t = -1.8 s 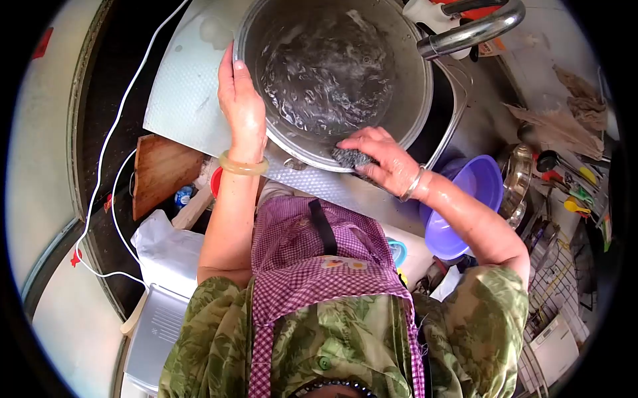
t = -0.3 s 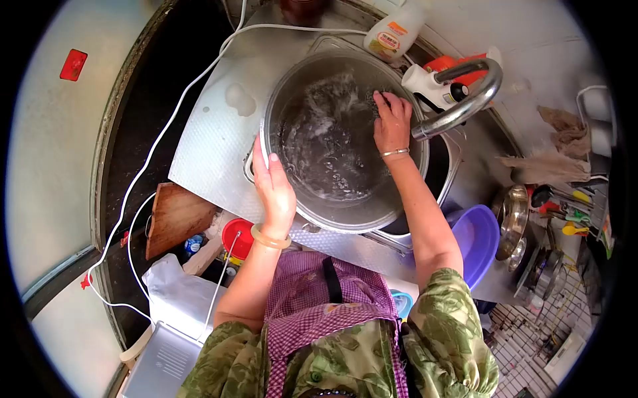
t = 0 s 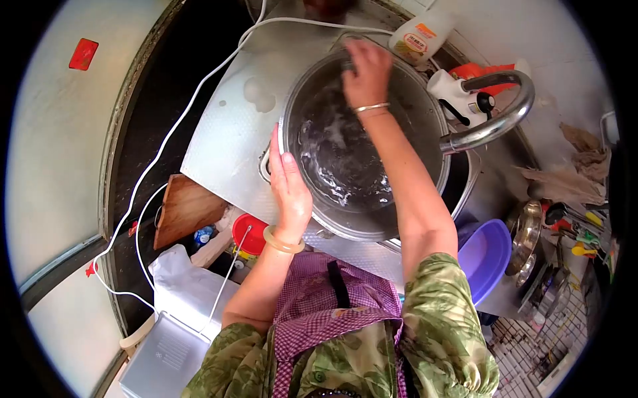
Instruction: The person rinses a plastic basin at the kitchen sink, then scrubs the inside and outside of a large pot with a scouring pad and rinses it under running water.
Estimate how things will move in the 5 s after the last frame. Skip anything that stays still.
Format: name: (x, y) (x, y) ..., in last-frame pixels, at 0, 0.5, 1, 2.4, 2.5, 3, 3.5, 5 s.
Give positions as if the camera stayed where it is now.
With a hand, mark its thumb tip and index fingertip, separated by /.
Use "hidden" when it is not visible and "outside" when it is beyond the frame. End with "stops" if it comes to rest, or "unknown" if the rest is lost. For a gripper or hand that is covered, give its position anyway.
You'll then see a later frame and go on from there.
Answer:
steel wool scouring pad: (348, 62) (366, 101) (315, 189) (371, 176) (340, 188) (397, 206) (381, 151) (309, 142)
left hand: (286, 153)/(277, 128) (243, 162)/(260, 132) (294, 145)/(279, 115) (292, 146)/(282, 125) (289, 145)/(279, 125) stops
right hand: (351, 71)/(346, 46) (362, 135)/(360, 109) (315, 207)/(304, 167) (373, 189)/(362, 177) (346, 198)/(332, 180) (410, 214)/(392, 192) (377, 173)/(380, 144) (304, 151)/(305, 134)

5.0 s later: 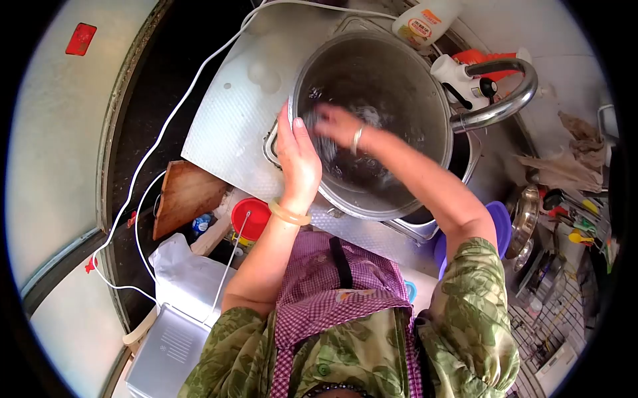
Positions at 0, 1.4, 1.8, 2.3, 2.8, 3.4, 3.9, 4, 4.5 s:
large metal pot: (370, 124) (385, 130) (382, 128) (386, 131) (384, 138) (368, 159) (353, 159) (354, 165) (346, 198)
left hand: (297, 122)/(290, 103) (317, 106)/(293, 81) (307, 101)/(296, 77) (308, 88)/(305, 71) (301, 89)/(302, 71) (315, 51)/(315, 14) (402, 27)/outside (416, 33)/(409, 19) (398, 30)/(381, 44)
right hand: (311, 130)/(310, 114) (440, 165)/(451, 158) (437, 156)/(443, 152) (441, 152)/(442, 148) (438, 158)/(438, 154) (400, 187)/(409, 169) (374, 191)/(367, 180) (373, 192)/(364, 184) (390, 200)/(394, 208)

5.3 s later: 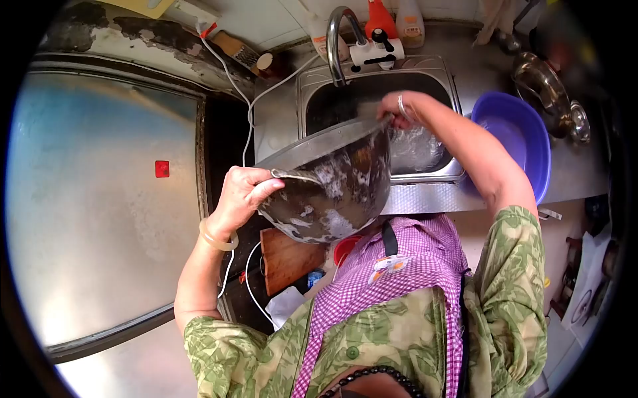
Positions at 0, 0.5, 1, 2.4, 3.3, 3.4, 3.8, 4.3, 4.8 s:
large metal pot: (327, 181) (326, 170) (323, 156) (330, 138) (322, 158) (322, 158) (322, 144) (324, 132) (345, 120)
left hand: (282, 183)/(265, 191) (259, 182)/(267, 199) (247, 151)/(267, 166) (268, 155)/(280, 176) (249, 156)/(268, 161) (241, 155)/(264, 160) (231, 153)/(248, 142) (231, 136)/(248, 127) (271, 131)/(282, 123)
right hand: (376, 119)/(386, 115) (343, 56)/(338, 65) (338, 40)/(325, 50) (393, 23)/(390, 26) (349, 87)/(340, 89) (348, 88)/(339, 92) (354, 64)/(347, 73) (359, 58)/(355, 64) (354, 49)/(358, 55)

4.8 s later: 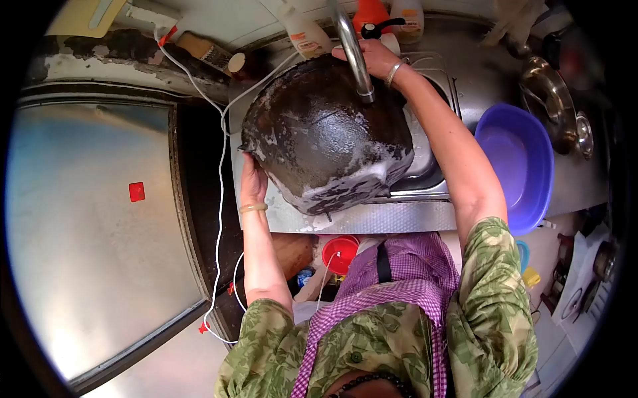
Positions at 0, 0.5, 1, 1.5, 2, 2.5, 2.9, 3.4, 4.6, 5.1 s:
large metal pot: (327, 136) (333, 129) (353, 123) (345, 125) (356, 122) (357, 129) (371, 138) (360, 144) (358, 144) (339, 158)
left hand: (243, 151)/(256, 138) (275, 76)/(270, 83) (305, 88)/(296, 104) (287, 91)/(288, 102) (318, 70)/(309, 82) (312, 94)/(299, 107) (382, 108)/(361, 109) (306, 136)/(304, 140) (336, 138)/(312, 146) (364, 133)/(341, 139)
right hand: (337, 53)/(342, 57) (325, 55)/(332, 57) (377, 90)/(397, 69) (352, 97)/(365, 64) (384, 65)/(387, 60) (386, 84)/(394, 85) (399, 100)/(402, 100) (390, 96)/(394, 110) (377, 91)/(383, 105) (381, 96)/(380, 100)

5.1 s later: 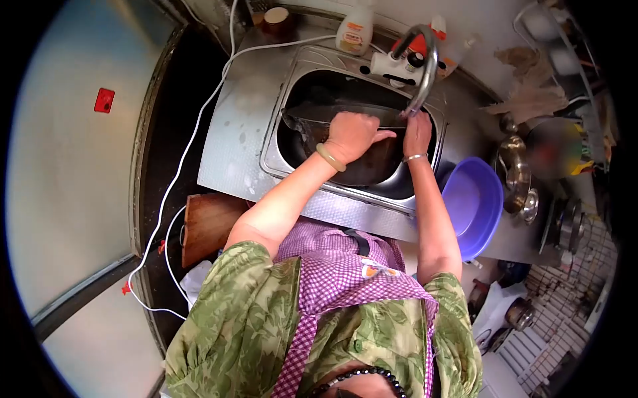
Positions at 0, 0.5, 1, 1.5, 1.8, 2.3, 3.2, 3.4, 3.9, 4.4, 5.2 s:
large metal pot: (351, 146) (353, 143) (370, 147) (371, 132) (367, 137) (371, 132) (381, 140) (392, 137) (378, 131) (353, 133) (374, 126)
left hand: (391, 136)/(364, 132) (368, 128)/(341, 125) (376, 103)/(366, 108) (360, 74)/(347, 90) (378, 81)/(361, 89) (354, 73)/(341, 87) (403, 117)/(389, 111) (407, 110)/(393, 103) (345, 91)/(343, 89) (360, 85)/(352, 83) (376, 81)/(361, 82)
right hand: (409, 114)/(402, 115) (393, 132)/(402, 134) (367, 107)/(387, 111) (397, 105)/(404, 102) (369, 98)/(378, 92) (424, 106)/(429, 99) (421, 103)/(415, 113) (430, 96)/(426, 109) (413, 87)/(412, 100) (365, 112)/(373, 123) (403, 83)/(404, 93)

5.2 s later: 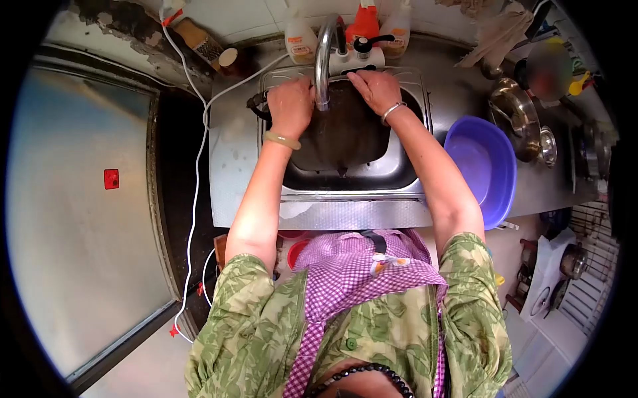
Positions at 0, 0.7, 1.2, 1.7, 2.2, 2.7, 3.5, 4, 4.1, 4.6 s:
large metal pot: (337, 127) (346, 126) (345, 134) (342, 129) (344, 137) (348, 136) (342, 139) (341, 140) (351, 138) (345, 131)
left hand: (320, 86)/(307, 92) (322, 90)/(309, 103) (307, 90)/(304, 103) (282, 88)/(285, 100) (293, 94)/(293, 111) (294, 93)/(291, 114) (301, 90)/(292, 101) (305, 91)/(291, 110) (312, 88)/(298, 109) (270, 95)/(280, 105)
right hand: (349, 75)/(358, 83) (372, 65)/(374, 81) (316, 86)/(331, 92) (370, 65)/(377, 82) (336, 89)/(346, 90) (351, 88)/(359, 89) (333, 68)/(349, 83) (389, 77)/(387, 95) (397, 74)/(396, 93) (353, 54)/(366, 66)

